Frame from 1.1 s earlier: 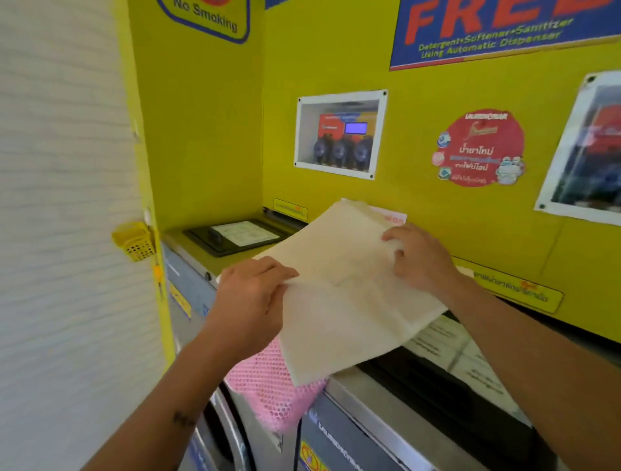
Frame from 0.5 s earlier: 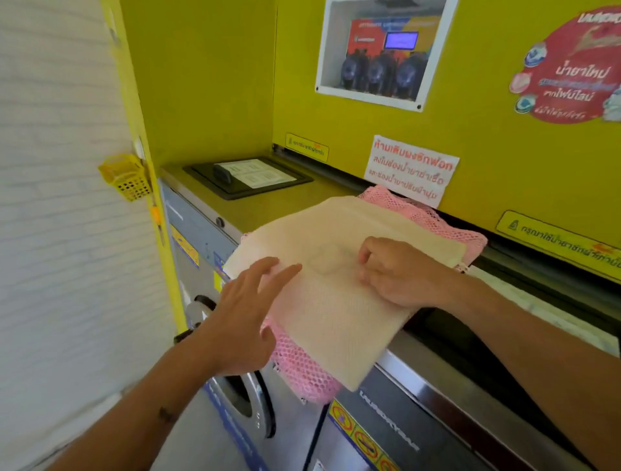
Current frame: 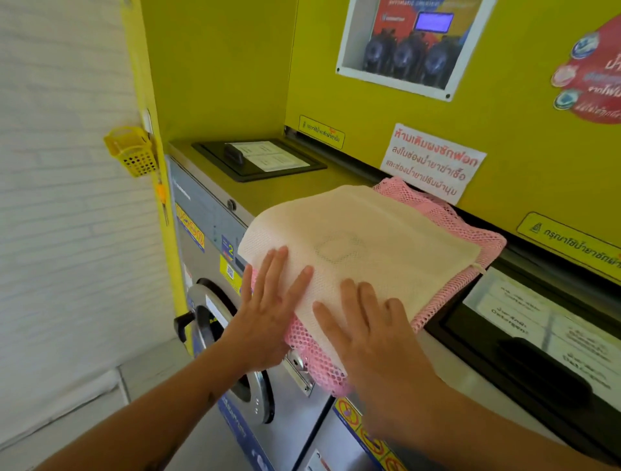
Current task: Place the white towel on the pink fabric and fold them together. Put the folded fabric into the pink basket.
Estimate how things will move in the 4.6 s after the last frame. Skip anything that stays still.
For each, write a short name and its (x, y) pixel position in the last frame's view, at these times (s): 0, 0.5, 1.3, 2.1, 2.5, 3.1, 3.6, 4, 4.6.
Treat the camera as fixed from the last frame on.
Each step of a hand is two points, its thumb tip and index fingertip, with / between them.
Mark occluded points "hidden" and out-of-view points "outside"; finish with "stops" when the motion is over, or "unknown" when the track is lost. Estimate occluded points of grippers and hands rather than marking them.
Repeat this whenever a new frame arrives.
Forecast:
white towel: (351, 260) (367, 256) (615, 222) hidden hidden hidden hidden hidden hidden
pink mesh fabric: (315, 357) (324, 327) (510, 280) (428, 262) (433, 258) (426, 330) (427, 468) outside outside
left hand: (297, 340)/(303, 264) (310, 316)/(317, 274) (485, 201)/(526, 154) (428, 256)/(425, 227) (394, 216)/(404, 197) (379, 314)/(355, 269) (309, 427)/(321, 343) outside outside
right hand: (347, 388)/(333, 312) (365, 347)/(352, 311) (557, 244)/(576, 184) (476, 244)/(481, 233) (437, 232)/(441, 206) (457, 303)/(439, 236) (464, 384)/(411, 323) outside outside

